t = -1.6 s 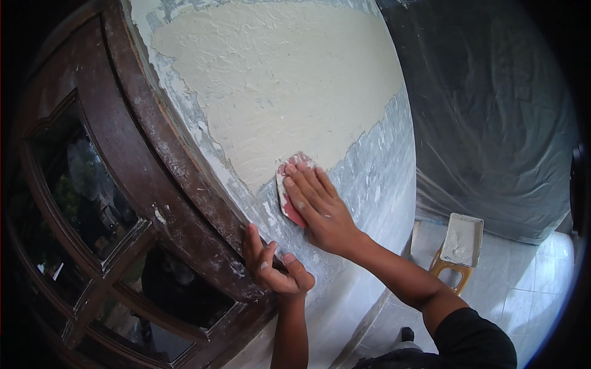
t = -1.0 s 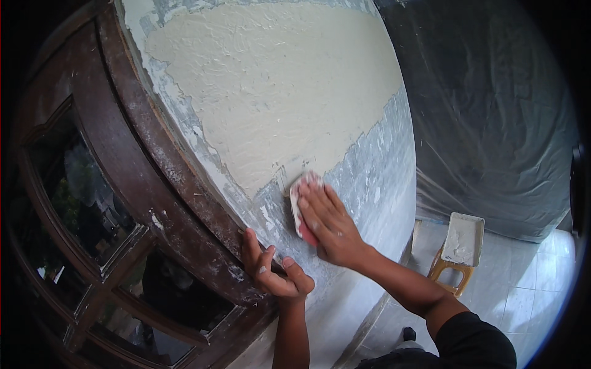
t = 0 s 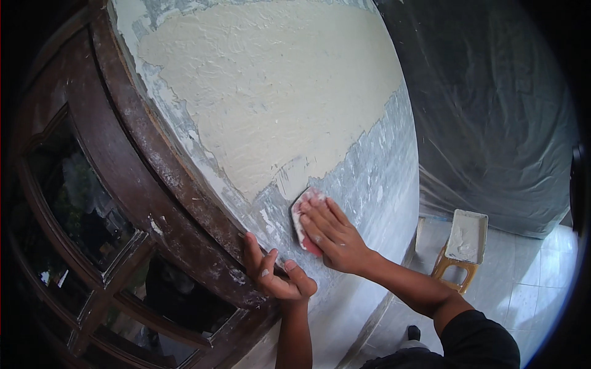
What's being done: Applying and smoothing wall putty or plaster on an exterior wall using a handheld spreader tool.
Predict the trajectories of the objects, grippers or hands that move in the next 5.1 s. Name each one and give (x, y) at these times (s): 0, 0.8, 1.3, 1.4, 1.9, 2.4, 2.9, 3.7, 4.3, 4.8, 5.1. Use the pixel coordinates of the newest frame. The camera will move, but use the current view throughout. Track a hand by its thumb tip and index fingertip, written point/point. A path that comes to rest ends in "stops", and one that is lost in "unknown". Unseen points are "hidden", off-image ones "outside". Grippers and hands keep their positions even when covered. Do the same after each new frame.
red plastic putty spreader: (311, 220) (302, 199) (307, 219) (314, 227) (308, 212) (382, 226) (469, 216) (471, 264) (468, 266) (466, 264) (464, 258)
left hand: (287, 260)/(273, 251) (287, 260)/(274, 251) (286, 261)/(273, 252) (285, 260)/(273, 252) (285, 261)/(272, 252) (355, 272)/(344, 259) (440, 232)/(435, 217) (447, 266)/(450, 257) (430, 280)/(432, 275) stops
right hand: (313, 234)/(300, 210) (304, 225)/(291, 200) (308, 232)/(299, 211) (308, 241)/(301, 222) (304, 234)/(298, 212) (375, 241)/(373, 220) (467, 229)/(467, 205) (472, 271)/(472, 261) (461, 265)/(465, 261) (460, 262)/(463, 259) (462, 259)/(462, 257)

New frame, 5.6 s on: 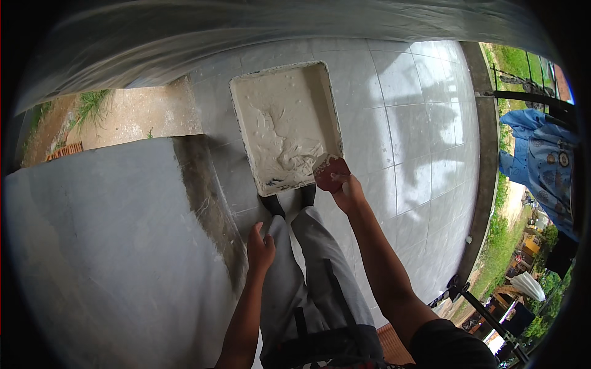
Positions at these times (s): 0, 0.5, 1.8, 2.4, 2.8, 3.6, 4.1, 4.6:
red plastic putty spreader: (331, 173) (349, 175) (321, 200) hidden hidden hidden hidden hidden
left hand: (267, 235)/(260, 223) (267, 234)/(260, 223) (175, 322)/(111, 296) unknown
right hand: (332, 174)/(329, 159) (349, 173)/(346, 161) (380, 246)/(302, 113) unknown

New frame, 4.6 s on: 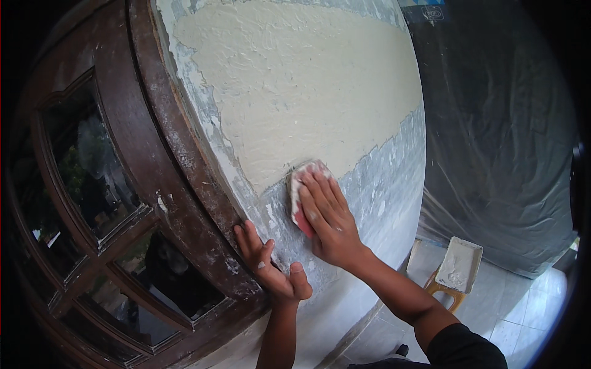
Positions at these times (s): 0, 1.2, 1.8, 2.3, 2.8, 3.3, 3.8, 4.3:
red plastic putty spreader: (310, 196) (319, 215) (320, 208) (329, 195) (318, 221) (320, 191) (317, 228) (319, 214)
right hand: (311, 220)/(300, 191) (322, 228)/(310, 202) (323, 226)/(312, 195) (326, 222)/(321, 187) (321, 234)/(311, 203) (319, 221)/(309, 188) (318, 244)/(305, 215) (321, 235)/(310, 206)

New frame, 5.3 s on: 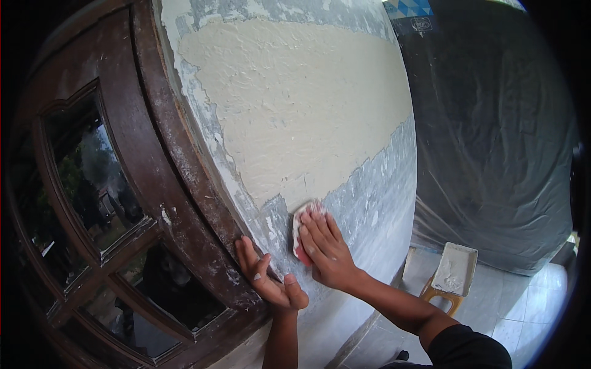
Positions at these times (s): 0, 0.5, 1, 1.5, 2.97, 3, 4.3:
red plastic putty spreader: (310, 232) (320, 237) (325, 234) hidden (450, 315) (452, 316) (453, 294)
left hand: (288, 274)/(267, 252) (286, 275)/(266, 254) (287, 274)/(266, 253) (287, 275)/(266, 255) (427, 299)/(427, 293) (429, 301)/(429, 295) (403, 319)/(400, 322)
right hand: (307, 252)/(295, 228) (317, 250)/(309, 227) (324, 246)/(315, 220) unknown

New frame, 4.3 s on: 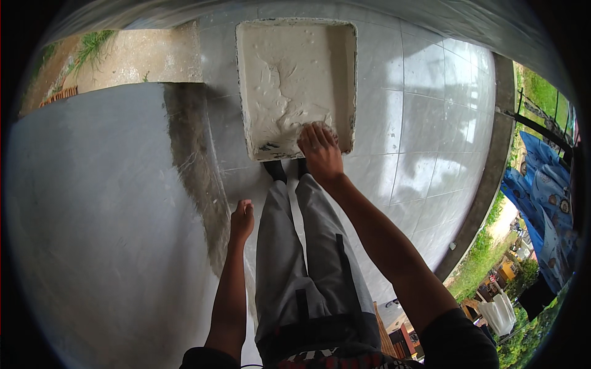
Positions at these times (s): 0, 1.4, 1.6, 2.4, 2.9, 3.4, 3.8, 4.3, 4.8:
red plastic putty spreader: (317, 138) (369, 141) (372, 134) (336, 129) hidden hidden hidden hidden hidden
left hand: (249, 204)/(248, 201) (260, 199)/(263, 197) (261, 200)/(264, 197) (219, 227)/(210, 209) unknown
right hand: (300, 142)/(305, 129) (373, 135)/(370, 127) (374, 127)/(371, 121) (367, 131)/(352, 102) unknown

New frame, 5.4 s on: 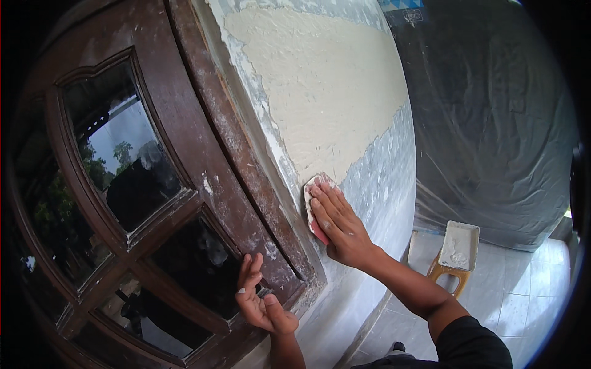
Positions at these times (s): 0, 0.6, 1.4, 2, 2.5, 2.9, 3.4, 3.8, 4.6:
red plastic putty spreader: (321, 208) (319, 221) (323, 207) (323, 213) (326, 210) (325, 201) (322, 232) (329, 231) (326, 219)
right hand: (313, 223)/(310, 196) (318, 233)/(307, 209) (316, 229)/(308, 203) (316, 225)/(310, 199) (317, 231)/(310, 204) (316, 223)/(310, 198) (314, 243)/(310, 221) (323, 238)/(322, 215) (313, 235)/(311, 214)

